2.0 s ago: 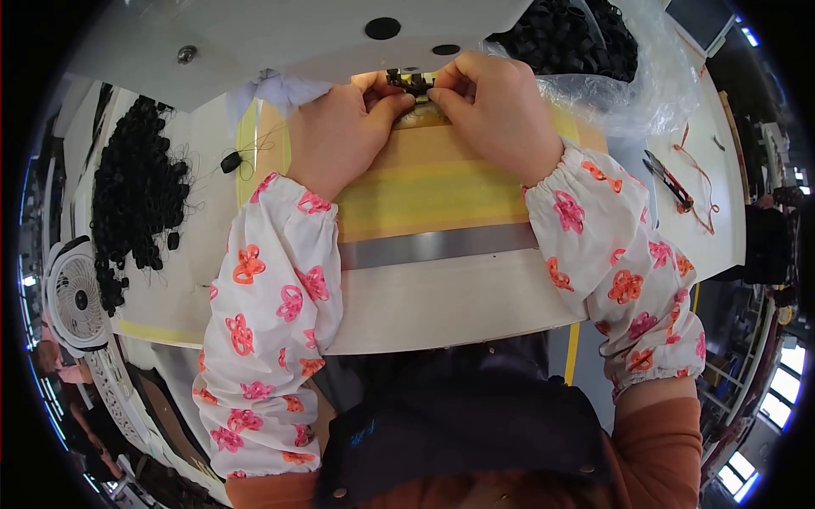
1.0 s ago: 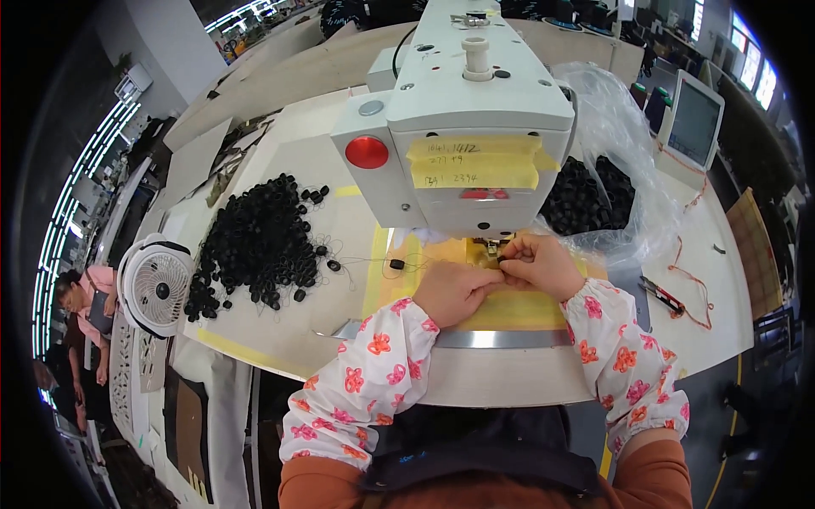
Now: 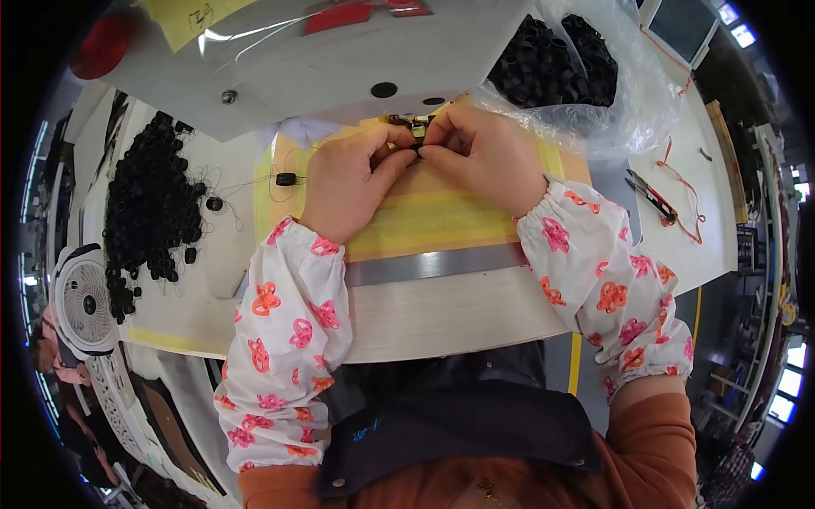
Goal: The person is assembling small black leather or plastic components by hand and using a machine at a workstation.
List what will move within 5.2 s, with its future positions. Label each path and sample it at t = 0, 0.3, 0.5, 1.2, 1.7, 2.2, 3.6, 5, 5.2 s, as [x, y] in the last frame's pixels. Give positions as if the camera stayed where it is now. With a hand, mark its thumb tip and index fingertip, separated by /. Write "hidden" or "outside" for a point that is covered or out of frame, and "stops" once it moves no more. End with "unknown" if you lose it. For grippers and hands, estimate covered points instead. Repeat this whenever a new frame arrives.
small black loop: [416, 148] [414, 145] [419, 140] [417, 133] [422, 136] [427, 134] [312, 167] [288, 161] [288, 161]
small black loop: hidden hidden hidden hidden hidden hidden hidden [516, 92] [469, 118]
left hand: [411, 158]/[406, 142] [414, 157]/[405, 143] [414, 150]/[404, 140] [407, 133]/[398, 133] [415, 137]/[399, 153] [416, 136]/[404, 144] [284, 159]/[281, 174] [431, 140]/[419, 127] [426, 132]/[417, 124]
right hand: [433, 151]/[439, 144] [431, 149]/[440, 140] [434, 146]/[439, 138] [437, 131]/[444, 124] [447, 132]/[456, 129] [452, 130]/[461, 127] [477, 77]/[491, 78] [499, 89]/[496, 75] [477, 114]/[466, 101]

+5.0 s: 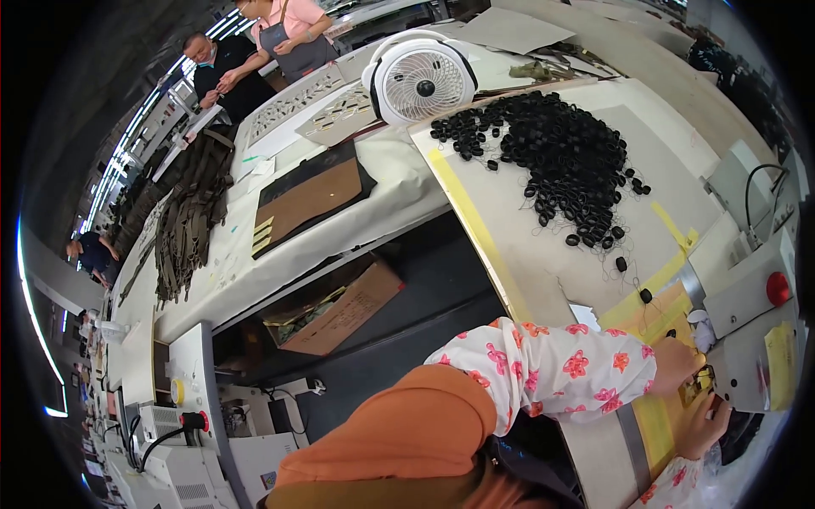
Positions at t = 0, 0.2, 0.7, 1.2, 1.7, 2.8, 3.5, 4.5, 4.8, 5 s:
small black loop: [713, 410] [693, 394] [685, 378] [682, 385] [681, 386] [685, 389] hidden [682, 388] [687, 390] [689, 398]
right hand: [712, 399]/[719, 391] [697, 398]/[702, 386] [687, 384]/[691, 371] [682, 389]/[686, 379] stops

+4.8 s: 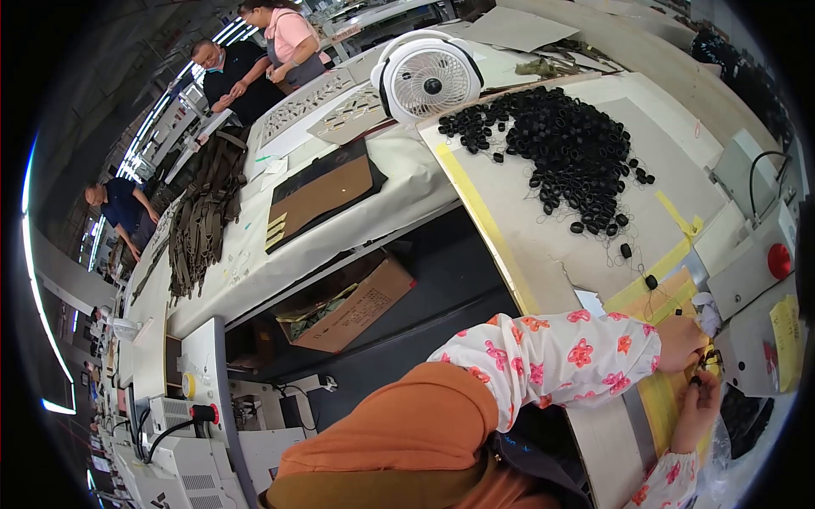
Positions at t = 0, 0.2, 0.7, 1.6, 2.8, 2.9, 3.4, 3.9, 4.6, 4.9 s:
small black loop: [695, 380] [698, 389] [696, 400] [684, 371] hidden hidden hidden hidden hidden hidden
left hand: [694, 357]/[693, 351] [694, 355]/[693, 350] [695, 364]/[696, 359] [681, 367]/[686, 362] [688, 389]/[688, 374] [687, 384]/[688, 375] [690, 398]/[681, 380] [684, 385]/[684, 378] stops
right hand: [694, 385]/[699, 374] [697, 394]/[704, 383] [695, 401]/[702, 391] [690, 378]/[695, 369] [691, 391]/[699, 383] stops

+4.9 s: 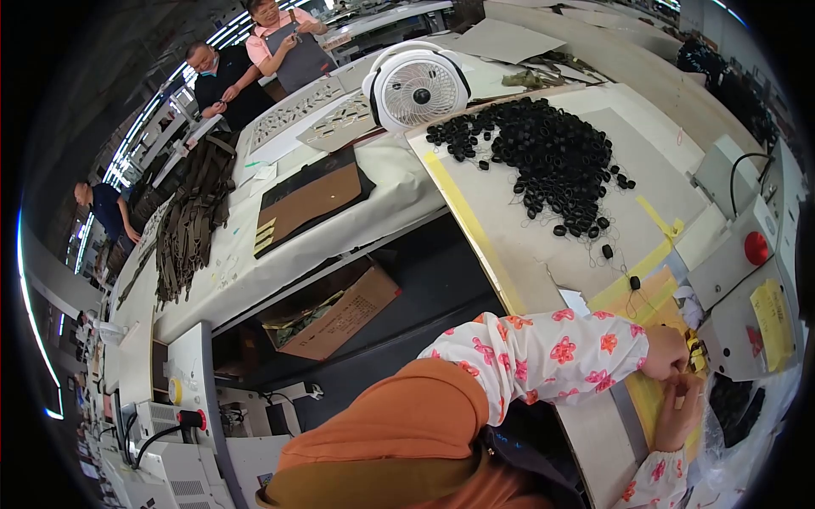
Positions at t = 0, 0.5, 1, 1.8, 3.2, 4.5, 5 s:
left hand: [669, 375]/[672, 373] [672, 377]/[673, 370] [671, 375]/[672, 372] [672, 376]/[673, 371] [669, 376]/[670, 372] [679, 355]/[675, 347] [675, 352]/[670, 344]
right hand: [675, 384]/[681, 380] [676, 385]/[681, 380] [675, 384]/[682, 379] [676, 384]/[682, 378] [673, 385]/[678, 379] [684, 368]/[688, 365] [685, 371]/[688, 371]

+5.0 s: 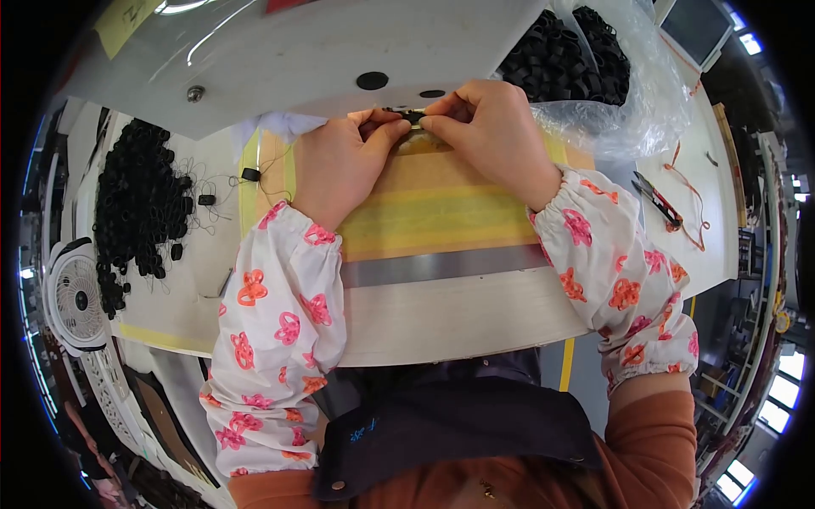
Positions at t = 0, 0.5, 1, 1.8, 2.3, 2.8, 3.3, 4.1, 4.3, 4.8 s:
small black loop: [414, 117] [413, 117] [413, 111] hidden hidden hidden [404, 133] [412, 122] stops
left hand: [397, 125]/[387, 123] [399, 126]/[382, 126] [397, 115]/[385, 117] [436, 166]/[435, 165] [432, 133]/[434, 130] [426, 150]/[428, 127] [402, 139]/[392, 132] [398, 128]/[382, 137] [395, 130]/[385, 132] [402, 125]/[375, 144]
right hand: [435, 122]/[442, 114] [434, 121]/[448, 115] [435, 114]/[449, 106] [451, 117]/[453, 119] [436, 199]/[434, 196] [448, 116]/[451, 110] [430, 129]/[438, 118] [438, 123]/[446, 120] [436, 123]/[446, 120] [440, 119]/[452, 116]

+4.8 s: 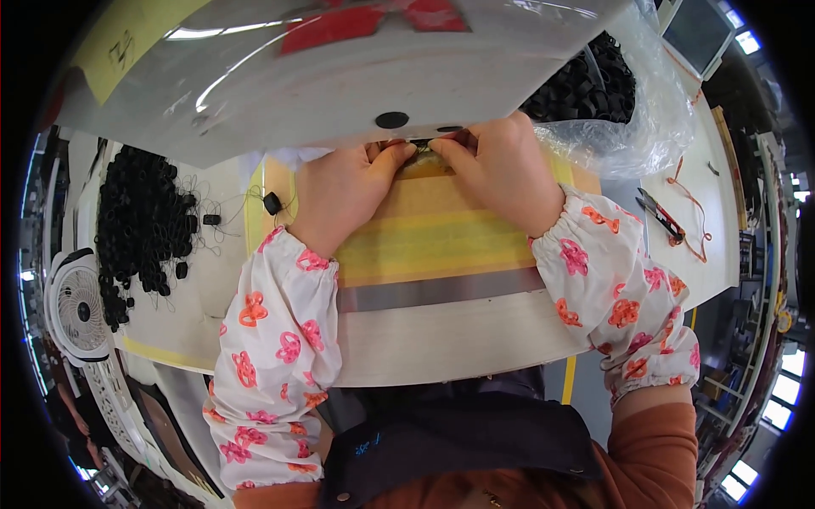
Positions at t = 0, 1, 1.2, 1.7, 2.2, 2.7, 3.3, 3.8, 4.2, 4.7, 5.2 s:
small black loop: [422, 145] [397, 137] [351, 184] [256, 218] stops
small black loop: hidden hidden hidden [503, 59] [535, 78] [478, 129] [471, 130] [468, 130] [467, 131] [468, 125] [473, 138]
left hand: [410, 147]/[382, 164] [399, 155]/[377, 163] [343, 174]/[327, 189] [378, 138]/[361, 135] [434, 135]/[415, 126] [424, 136]/[411, 129] [417, 141]/[402, 137] [418, 139]/[401, 135] [418, 139]/[401, 135] [420, 137]/[406, 130] [418, 165]/[420, 156]
right hand: [448, 141]/[460, 138] [428, 130]/[442, 130] [492, 84]/[491, 68] [508, 58]/[500, 39] [531, 72]/[527, 55] [474, 137]/[470, 119] [481, 134]/[469, 118] [478, 133]/[470, 120] [475, 136]/[469, 123] [477, 132]/[470, 118] [480, 147]/[476, 122]

